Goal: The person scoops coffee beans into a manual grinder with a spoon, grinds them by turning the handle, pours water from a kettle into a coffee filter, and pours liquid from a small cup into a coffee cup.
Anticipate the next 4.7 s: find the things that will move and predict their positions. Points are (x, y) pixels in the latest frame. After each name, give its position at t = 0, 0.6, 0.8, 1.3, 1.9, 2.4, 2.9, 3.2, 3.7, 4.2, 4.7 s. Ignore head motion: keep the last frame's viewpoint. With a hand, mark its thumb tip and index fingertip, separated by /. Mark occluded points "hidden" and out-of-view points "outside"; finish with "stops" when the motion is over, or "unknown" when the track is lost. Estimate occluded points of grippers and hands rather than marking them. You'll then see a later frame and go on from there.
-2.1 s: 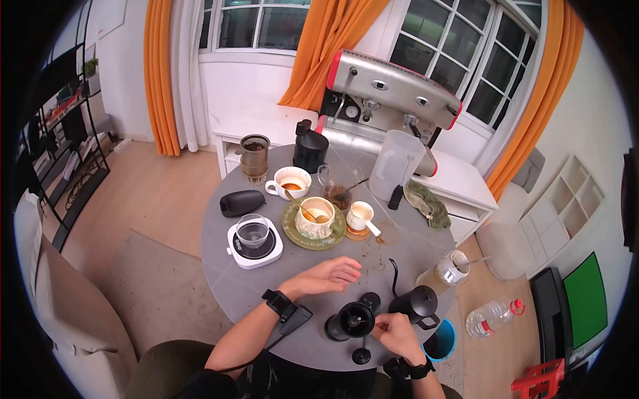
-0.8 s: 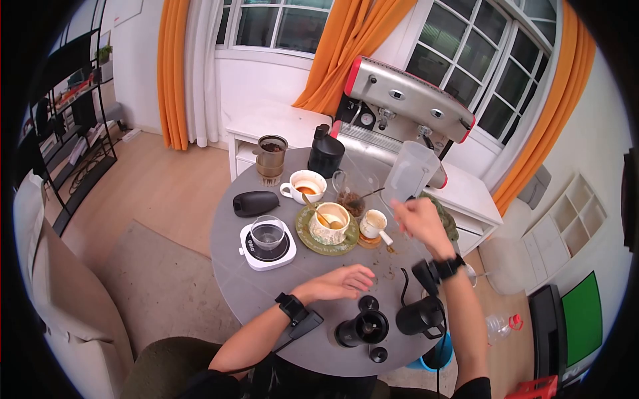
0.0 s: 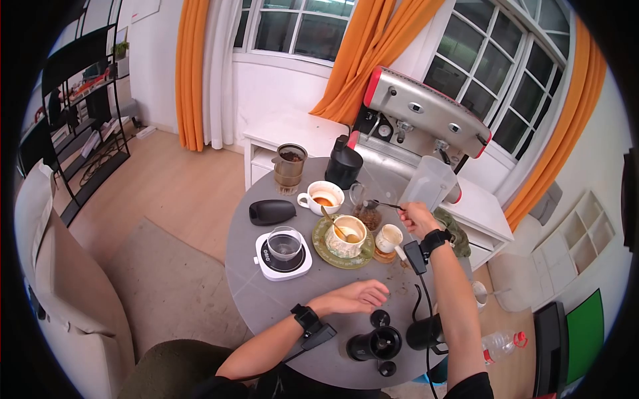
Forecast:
black coffee scoop: (384, 204) (436, 282) (429, 331) (415, 345) (401, 197) (378, 209) (388, 209) stops
grinder lid with crank handle: (385, 361) (385, 361) (385, 361) (385, 361) (385, 361) (385, 361) (385, 361) (387, 344) (421, 352) (403, 364) (405, 368)
left hand: (370, 311)/(388, 293) (370, 312)/(387, 293) (372, 311)/(387, 292) (371, 311)/(387, 292) (370, 311)/(386, 292) (369, 311)/(386, 292) (371, 310)/(387, 292) (373, 309)/(387, 291) (381, 307)/(392, 288) (377, 323)/(383, 315) (387, 347)/(398, 331)
right hand: (402, 206)/(402, 213) (472, 293)/(466, 311) (466, 338)/(459, 352) (444, 361)/(448, 361) (418, 199)/(412, 211) (393, 195)/(389, 209) (400, 333)/(405, 333) (382, 343)/(391, 343) (415, 352)/(415, 355) (402, 366)/(393, 379) (399, 366)/(389, 378)

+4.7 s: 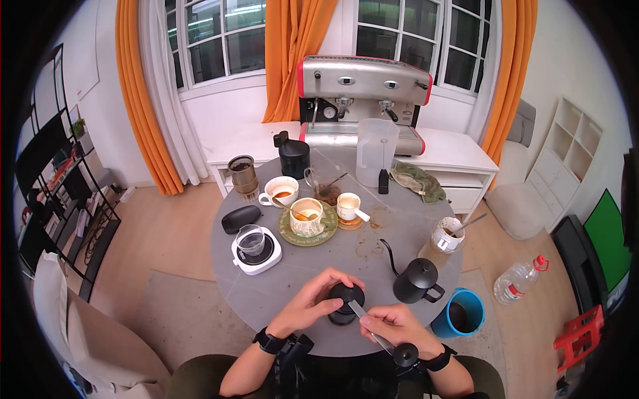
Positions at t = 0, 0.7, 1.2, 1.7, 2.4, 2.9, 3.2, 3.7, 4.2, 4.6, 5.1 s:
black manual grinder body: (342, 312) (343, 311) (342, 311) (344, 303) stops
grinder lid with crank handle: (368, 320) (371, 314) (372, 316) (373, 318) (370, 282) (311, 284) (336, 314) (360, 273) (264, 321) (371, 313) (350, 266)
left hand: (344, 303)/(351, 285) (342, 308)/(343, 286) (343, 308)/(343, 287) (360, 319)/(341, 288) (354, 315)/(357, 291) (354, 315)/(358, 299) (359, 316)/(358, 295) (351, 317)/(357, 297) (340, 300)/(346, 295) (353, 317)/(358, 295) (352, 318)/(358, 297)
right hand: (363, 319)/(362, 335) (368, 312)/(372, 330) (406, 314)/(390, 302) (396, 351)/(397, 334) (399, 270)/(401, 254) (264, 276)/(264, 266) (328, 381)/(312, 368) (376, 244)/(378, 235) (275, 337)/(269, 317) (418, 344)/(410, 328) (351, 237)/(354, 221)

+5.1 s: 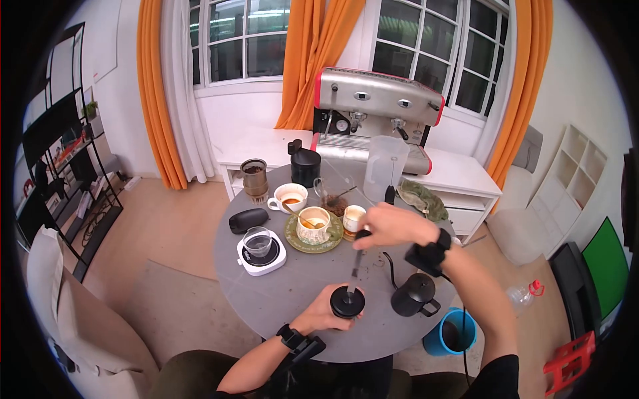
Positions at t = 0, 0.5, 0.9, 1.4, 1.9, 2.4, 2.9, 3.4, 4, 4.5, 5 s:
grinder lid with crank handle: (354, 274) (270, 314) (368, 323) (346, 274) (342, 311) (375, 293) (320, 291) (374, 321) (323, 284) (364, 328) (343, 275)
right hand: (358, 247)/(361, 232) (283, 324)/(282, 311) (413, 358)/(402, 346) (335, 242)/(346, 232) (321, 374)/(309, 360) (418, 284)/(406, 271) (288, 282)/(283, 269) (423, 349)/(409, 340) (290, 264)/(296, 251) (407, 368)/(385, 361) (332, 245)/(335, 232)

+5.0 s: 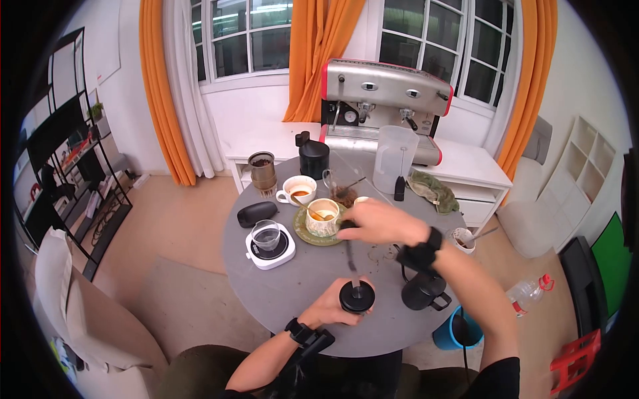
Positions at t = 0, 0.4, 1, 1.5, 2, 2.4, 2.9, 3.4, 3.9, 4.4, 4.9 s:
black manual grinder body: (355, 302) (354, 298) (353, 302) (350, 309) (362, 296) (346, 290) (351, 306) stops
grinder lid with crank handle: (352, 268) (352, 296) (354, 329) (352, 338) (372, 323) (347, 309) (355, 325) stops
clear grinder catch cup: hidden hidden hidden (358, 322) (370, 309) (388, 316) (389, 320) (403, 321) (483, 232) (464, 231) (481, 235)
left hand: (360, 319)/(369, 300) (366, 319)/(367, 301) (362, 323)/(369, 302) (368, 329)/(377, 303) (383, 310)/(383, 279) (360, 303)/(359, 276) (360, 319)/(368, 297) (331, 303)/(355, 271) (355, 269)/(363, 256) stops
right hand: (340, 237)/(344, 224) (308, 364)/(301, 351) (375, 327)/(379, 296) (355, 341)/(354, 323) (349, 315)/(377, 300) (369, 324)/(393, 306) (371, 329)/(390, 308) (382, 332)/(403, 305) (485, 242)/(486, 215) (472, 233)/(463, 224) (464, 252)/(483, 220)

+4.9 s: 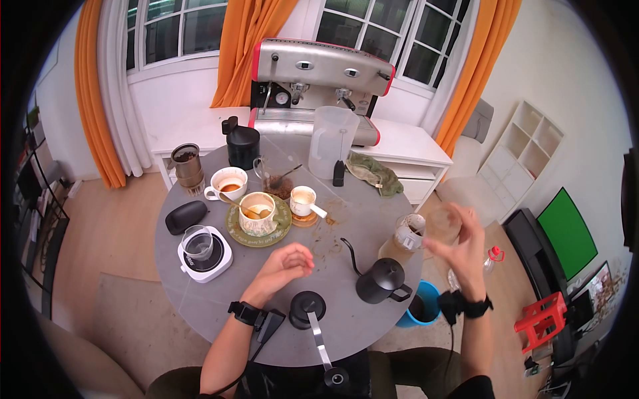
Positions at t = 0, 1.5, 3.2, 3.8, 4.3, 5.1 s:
clear grinder catch cup: (442, 225) (342, 312) stops
black gooseneck kettle: (381, 280) (381, 280) (471, 260) (471, 258) (419, 269) (376, 282)
left hand: (308, 273)/(310, 260) (311, 277)/(313, 264) (310, 276)/(311, 263) (309, 275)/(312, 264) (309, 275)/(310, 263) (321, 245)/(328, 229)
right hand: (425, 245)/(443, 210) (403, 298)/(416, 289) (498, 251)/(494, 270) (500, 254)/(495, 270) (454, 272)/(450, 286) (400, 288)/(400, 303)

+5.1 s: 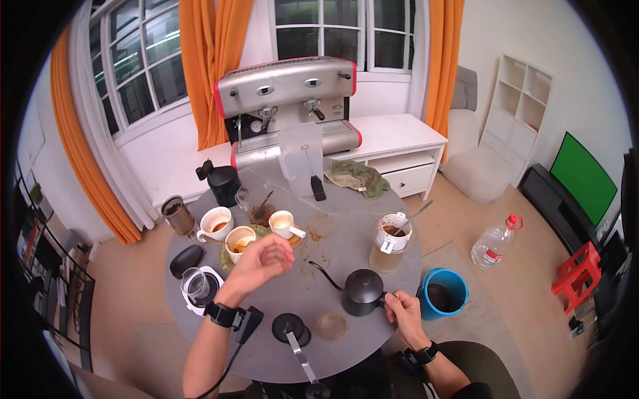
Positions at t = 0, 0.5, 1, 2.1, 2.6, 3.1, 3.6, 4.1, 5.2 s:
white coffee filter with holder and spoon: (394, 232) (394, 232) (397, 230) (268, 197) (241, 213) (240, 212) (239, 211) (249, 201) (388, 215)
clear drinking glass: (385, 257) (385, 257) (388, 261) (348, 216) (284, 204) (274, 211) (275, 211) (306, 204) (380, 250)
left hand: (288, 269)/(291, 253) (386, 252)/(381, 205) (404, 255)/(392, 208) (278, 222)/(255, 180) (247, 235)/(228, 197) unknown
right hand: (388, 295)/(392, 309) (403, 274)/(415, 256) (382, 269)/(394, 232) (340, 230)/(346, 195) (297, 212)/(274, 191) (277, 206)/(263, 202) (280, 208)/(265, 204) (306, 221)/(300, 189) (374, 258)/(382, 234)

